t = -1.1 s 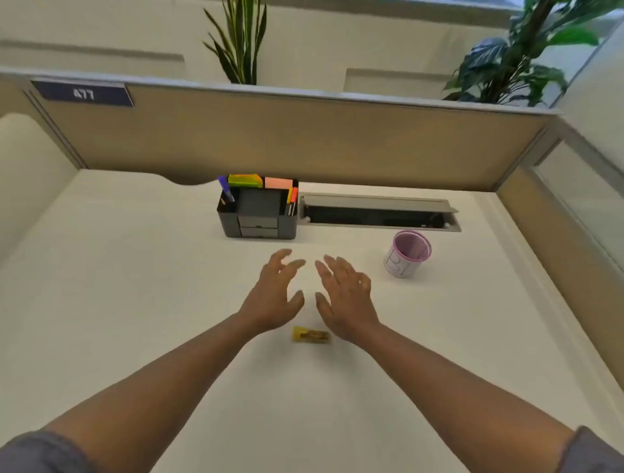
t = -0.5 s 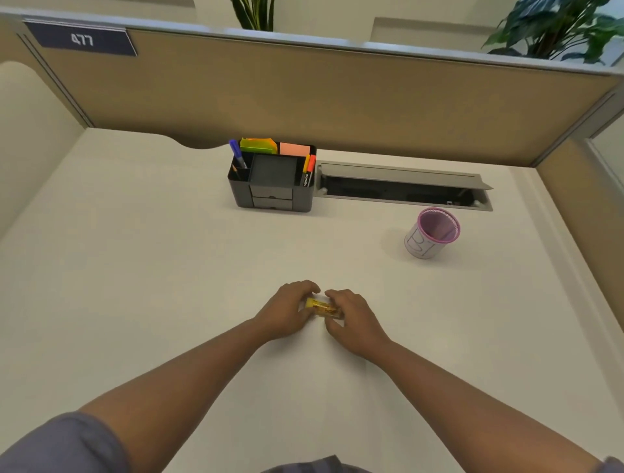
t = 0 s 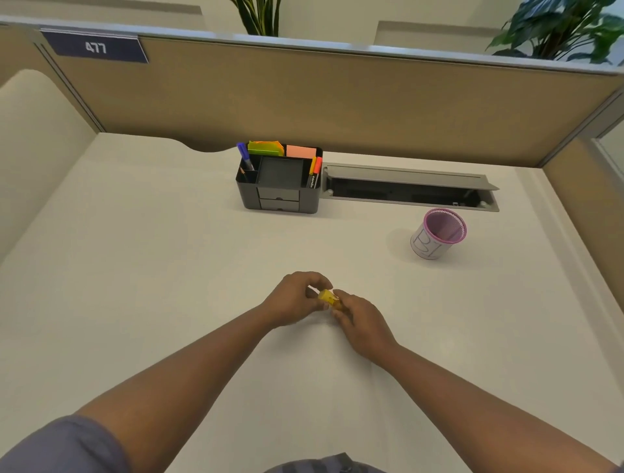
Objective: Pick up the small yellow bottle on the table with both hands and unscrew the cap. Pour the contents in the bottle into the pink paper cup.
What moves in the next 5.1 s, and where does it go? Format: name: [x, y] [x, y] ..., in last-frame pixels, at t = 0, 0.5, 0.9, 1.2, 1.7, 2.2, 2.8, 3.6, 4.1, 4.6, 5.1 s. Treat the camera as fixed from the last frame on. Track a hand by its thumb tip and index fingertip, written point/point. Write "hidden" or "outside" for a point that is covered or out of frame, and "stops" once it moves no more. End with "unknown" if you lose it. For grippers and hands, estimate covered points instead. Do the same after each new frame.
small clear yellow bottle: [336, 302] [339, 303] [336, 299] [336, 301] [336, 297] [336, 295] [372, 274] [461, 235] [457, 234] [456, 231] [460, 227]
yellow bottle cap: [326, 295] [328, 294] [327, 290] [326, 294] [324, 287] [321, 282] [332, 276] [340, 262] stops
left hand: [327, 307]/[330, 294] [322, 305]/[333, 292] [323, 300]/[329, 284] [323, 299]/[328, 288] [322, 293]/[328, 281] [321, 290]/[325, 280] [327, 274]/[331, 278] [335, 264]/[337, 268] stops
right hand: [334, 308]/[330, 300] [337, 304]/[329, 292] [333, 304]/[330, 288] [332, 306]/[330, 292] [330, 304]/[330, 289] [331, 304]/[335, 292] [370, 287]/[369, 269] [457, 240]/[461, 229] [456, 237]/[462, 226] [457, 236]/[461, 225] [459, 226]/[470, 216]

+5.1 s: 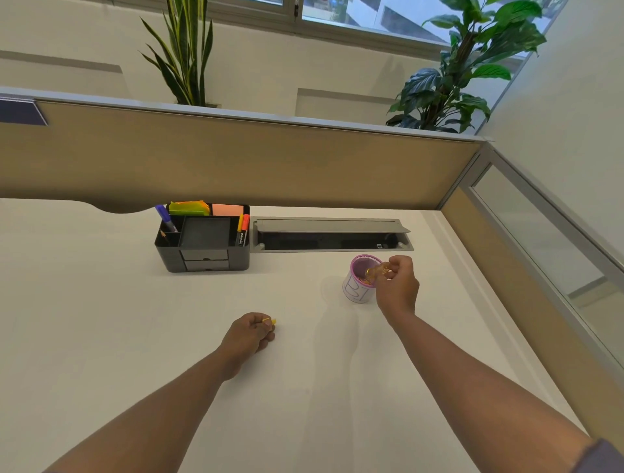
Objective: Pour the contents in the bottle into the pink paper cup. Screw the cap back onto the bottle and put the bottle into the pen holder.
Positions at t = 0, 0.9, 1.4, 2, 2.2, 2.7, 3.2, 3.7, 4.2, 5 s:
small clear yellow bottle: [380, 273] [380, 262] [372, 279] [275, 328] [267, 332] [265, 333] [265, 337] [265, 343] [247, 287] [209, 232]
yellow bottle cap: [272, 322] [272, 322] [268, 328] [243, 332] [244, 333] [246, 334] [247, 336] [250, 337] [230, 283] [194, 231]
left hand: [269, 323]/[272, 326] [269, 323]/[272, 325] [272, 330]/[268, 328] [243, 342]/[246, 327] [243, 341]/[246, 325] [241, 339]/[246, 327] [243, 340]/[247, 331] [245, 344]/[250, 330] [210, 338]/[223, 318] [212, 302]/[221, 297]
right hand: [380, 271]/[387, 262] [381, 265]/[388, 246] [376, 283]/[385, 276] [287, 338]/[289, 322] [281, 340]/[281, 324] [276, 343]/[275, 326] [276, 347]/[276, 332] [274, 354]/[276, 344] [256, 295]/[253, 287] [219, 237]/[215, 231]

